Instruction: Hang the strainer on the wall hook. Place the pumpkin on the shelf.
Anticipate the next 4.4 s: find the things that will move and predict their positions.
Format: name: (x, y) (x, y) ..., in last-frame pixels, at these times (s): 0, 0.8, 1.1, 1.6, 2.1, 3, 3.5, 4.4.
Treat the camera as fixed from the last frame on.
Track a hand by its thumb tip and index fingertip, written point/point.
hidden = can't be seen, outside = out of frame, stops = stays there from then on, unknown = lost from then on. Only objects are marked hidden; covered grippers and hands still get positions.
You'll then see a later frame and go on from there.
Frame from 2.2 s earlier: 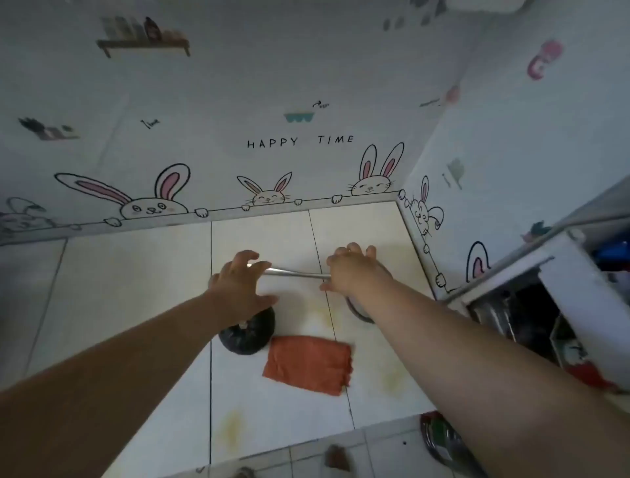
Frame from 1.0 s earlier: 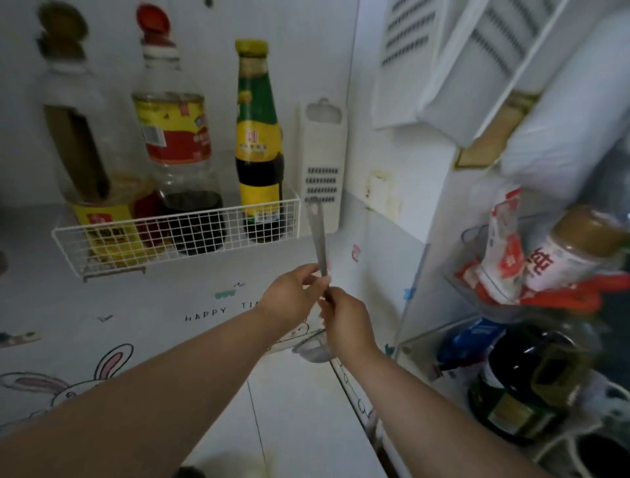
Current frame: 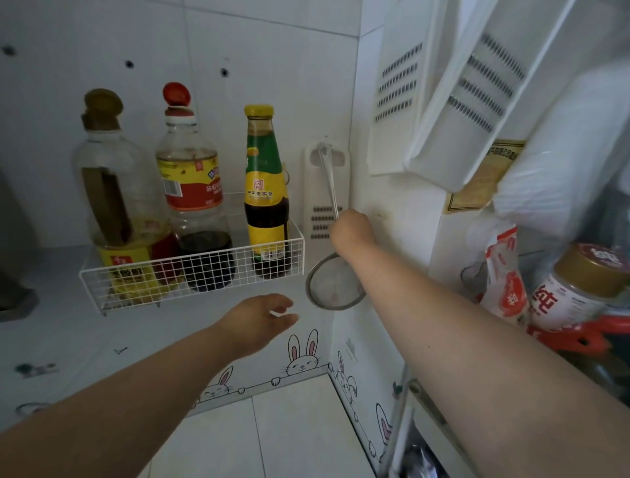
small dark green pumpkin: outside outside outside outside outside (406, 400) (439, 391) (451, 406)
left hand: (297, 312)/(294, 301) (207, 415)/(204, 397) outside/(167, 468) outside outside (396, 403)/(387, 410) (411, 434)/(409, 431) (319, 435)/(318, 439)
right hand: (343, 227)/(341, 226) (270, 373)/(280, 349) (221, 457)/(231, 431) outside outside (380, 432)/(422, 368) (457, 405)/(445, 362) (376, 412)/(364, 394)

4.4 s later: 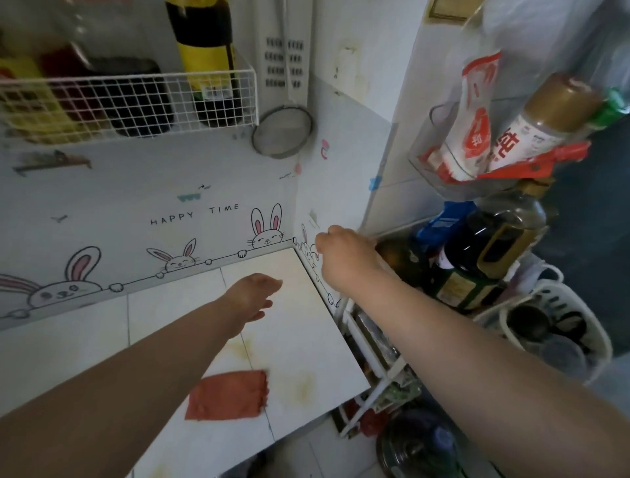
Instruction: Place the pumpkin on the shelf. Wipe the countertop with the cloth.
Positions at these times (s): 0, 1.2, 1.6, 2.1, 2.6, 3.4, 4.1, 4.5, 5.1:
orange cloth: (227, 395) (237, 382) (246, 371) (268, 363) (269, 335) (249, 279) (249, 271) (289, 265) (287, 270)
left hand: (280, 280)/(280, 284) (219, 367)/(223, 360) (225, 350)/(223, 347) (219, 359)/(216, 345) (225, 323)/(220, 308) (247, 315)/(225, 280) (245, 317)/(228, 288) stops
right hand: (333, 258)/(322, 246) (238, 362)/(208, 346) (241, 362)/(247, 352) (258, 337)/(258, 314) (243, 341)/(242, 318) (228, 278)/(227, 265) (242, 277)/(237, 266) (279, 270)/(288, 254) (274, 278)/(277, 258)

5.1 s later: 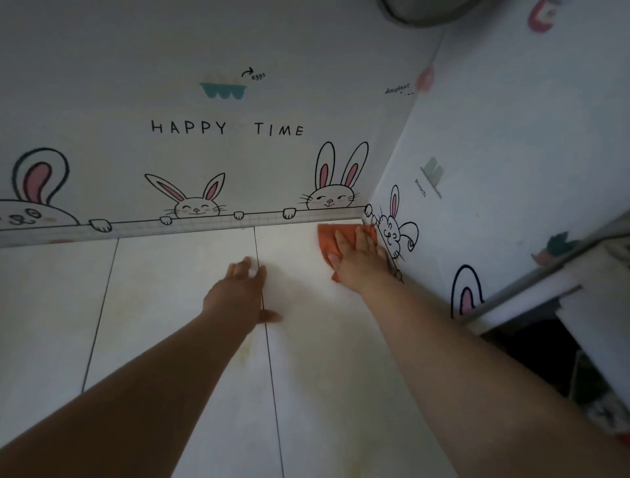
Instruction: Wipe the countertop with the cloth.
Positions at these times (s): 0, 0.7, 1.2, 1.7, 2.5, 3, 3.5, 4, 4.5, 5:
orange cloth: (346, 248) (333, 249) (323, 302) (317, 324) (316, 344) (318, 364) (361, 311) (371, 343) (341, 466) (322, 473)
left hand: (280, 313)/(263, 259) (280, 313)/(263, 259) (282, 313)/(264, 258) (280, 317)/(265, 263) (280, 402)/(248, 314) (286, 406)/(249, 312) (286, 413)/(249, 311) stops
right hand: (330, 257)/(339, 229) (302, 251)/(318, 226) (293, 306)/(298, 274) (293, 332)/(286, 304) (282, 356)/(276, 321) (286, 388)/(274, 348) (338, 315)/(340, 285) (355, 353)/(353, 316) outside/(315, 434) outside/(299, 439)

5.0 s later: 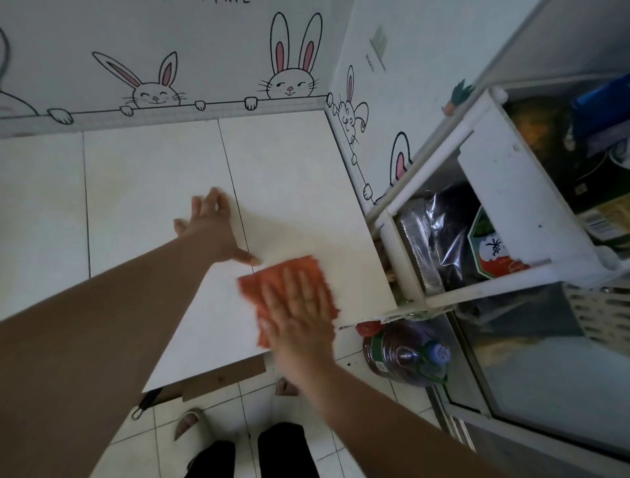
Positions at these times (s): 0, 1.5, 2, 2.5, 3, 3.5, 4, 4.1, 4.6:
orange cloth: (288, 299) (256, 246) (212, 171) (211, 157) (191, 146) (111, 158) (107, 232) (106, 226) (110, 232)
left hand: (261, 269)/(223, 194) (206, 235)/(180, 183) (181, 262)/(150, 202) (178, 262)/(151, 200) (178, 262)/(148, 198) (176, 261)/(146, 199) (107, 277)/(27, 231) stops
right hand: (266, 318)/(270, 280) (230, 264)/(234, 224) (182, 181)/(186, 152) (182, 163)/(184, 140) (168, 156)/(170, 131) (83, 171)/(74, 147) (98, 266)/(75, 243) (100, 250)/(75, 232) (91, 265)/(75, 241)

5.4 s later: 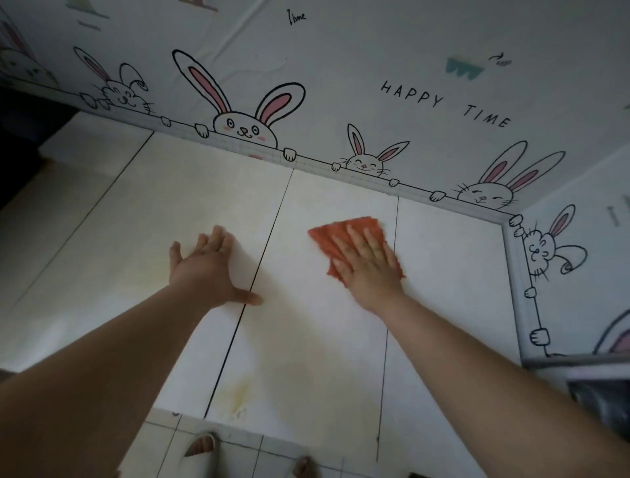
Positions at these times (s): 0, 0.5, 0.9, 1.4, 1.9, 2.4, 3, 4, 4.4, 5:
orange cloth: (355, 250) (323, 324) (346, 280) (261, 356) (262, 362) (360, 400) (371, 361) (261, 259) (271, 219) (227, 215)
left hand: (264, 299)/(229, 229) (263, 300)/(228, 229) (238, 404)/(240, 288) (221, 431)/(231, 310) (219, 429)/(233, 312) (219, 433)/(233, 308) (220, 432)/(235, 309) (203, 275)/(207, 231) (208, 240)/(201, 204) (155, 271)/(134, 207)
right hand: (337, 259)/(336, 235) (311, 351)/(300, 315) (315, 279)/(329, 254) (223, 383)/(229, 337) (220, 377)/(231, 337) (333, 402)/(351, 363) (342, 364)/(365, 333) (230, 263)/(242, 235) (243, 222)/(252, 198) (199, 230)/(204, 201)

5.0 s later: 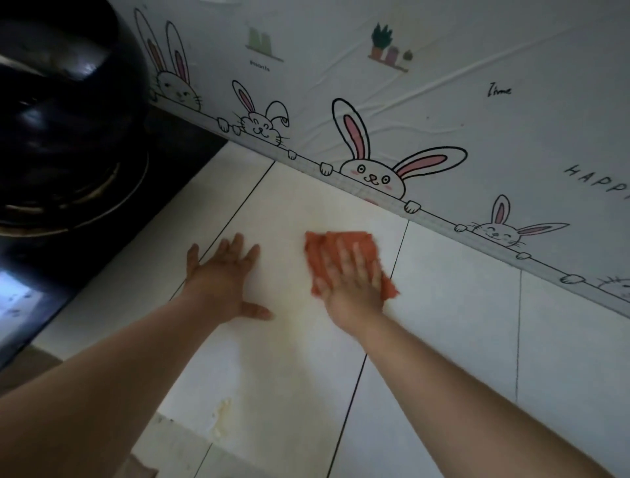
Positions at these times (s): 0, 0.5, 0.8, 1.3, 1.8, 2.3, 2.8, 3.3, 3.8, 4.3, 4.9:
orange cloth: (345, 264) (351, 228) (312, 220) (265, 198) (287, 209) (335, 276) (345, 275) (293, 281) (230, 279) (174, 296) (165, 342)
left hand: (275, 315)/(257, 241) (275, 314)/(257, 239) (275, 314)/(257, 239) (273, 312)/(256, 237) (273, 312)/(256, 239) (274, 310)/(255, 240) (205, 359)/(199, 282) (156, 408)/(194, 306) (158, 404)/(137, 296) (146, 396)/(94, 289) (129, 419)/(102, 303)
right hand: (318, 276)/(323, 244) (322, 235)/(328, 208) (296, 232)/(290, 208) (251, 211)/(241, 189) (269, 223)/(260, 198) (310, 288)/(313, 258) (318, 278)/(324, 254) (270, 297)/(271, 266) (212, 297)/(207, 268) (141, 331)/(128, 298) (117, 336)/(163, 293)

